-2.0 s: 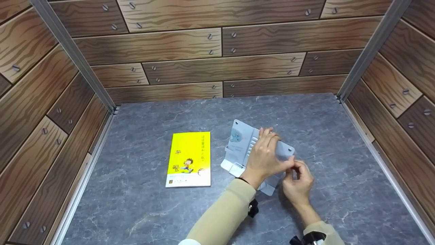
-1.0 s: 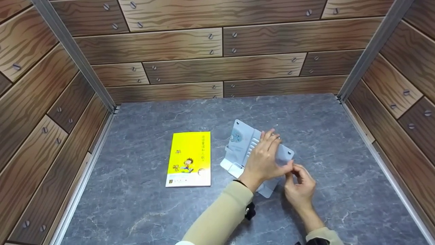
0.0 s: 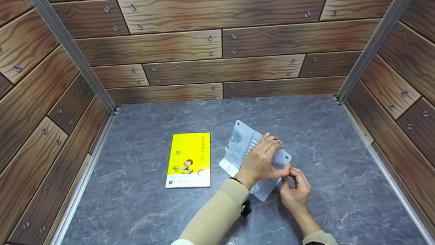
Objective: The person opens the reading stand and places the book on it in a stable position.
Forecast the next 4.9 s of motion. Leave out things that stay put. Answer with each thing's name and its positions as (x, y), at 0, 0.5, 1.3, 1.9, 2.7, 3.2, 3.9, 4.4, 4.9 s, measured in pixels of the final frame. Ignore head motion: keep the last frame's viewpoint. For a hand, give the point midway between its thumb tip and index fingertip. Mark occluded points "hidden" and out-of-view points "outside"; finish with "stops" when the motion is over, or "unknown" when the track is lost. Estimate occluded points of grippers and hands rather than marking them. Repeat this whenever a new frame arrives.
light blue reading stand: (255, 159) (253, 160) (250, 160) (249, 160) (247, 161) stops
left hand: (291, 159) (288, 161) (285, 164) (283, 166) (283, 167) (277, 169) stops
right hand: (288, 173) (286, 175) (291, 167) (279, 180) (278, 181) (278, 178) (286, 166) (290, 158) (292, 157)

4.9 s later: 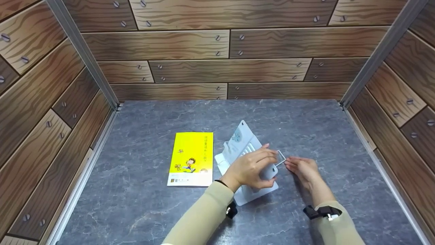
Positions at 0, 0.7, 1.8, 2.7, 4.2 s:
right hand: (295, 161) (293, 157) (288, 155) (277, 157) unknown

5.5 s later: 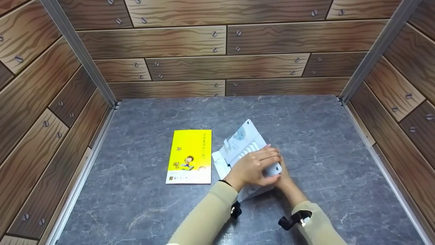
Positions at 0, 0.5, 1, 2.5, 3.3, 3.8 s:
left hand: (286, 170) (286, 171) (284, 167) (245, 132) (244, 132) (241, 134)

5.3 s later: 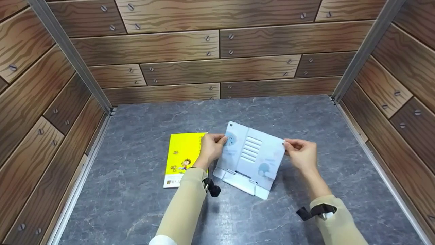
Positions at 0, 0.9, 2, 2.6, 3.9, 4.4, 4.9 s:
right hand: (289, 145) (288, 139) (287, 134) (286, 132) stops

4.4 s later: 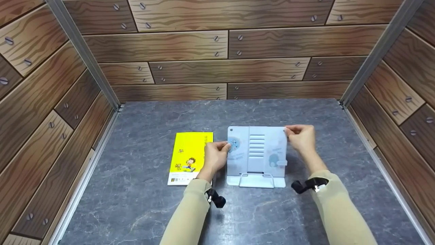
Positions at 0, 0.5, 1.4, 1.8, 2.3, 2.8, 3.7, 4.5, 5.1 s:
left hand: (236, 146) (236, 146) (232, 146) (222, 146) (205, 148) (190, 152) (180, 154) stops
right hand: (290, 132) (290, 132) (296, 133) (296, 134) (283, 138) (262, 146) (227, 161) (219, 168) (218, 168)

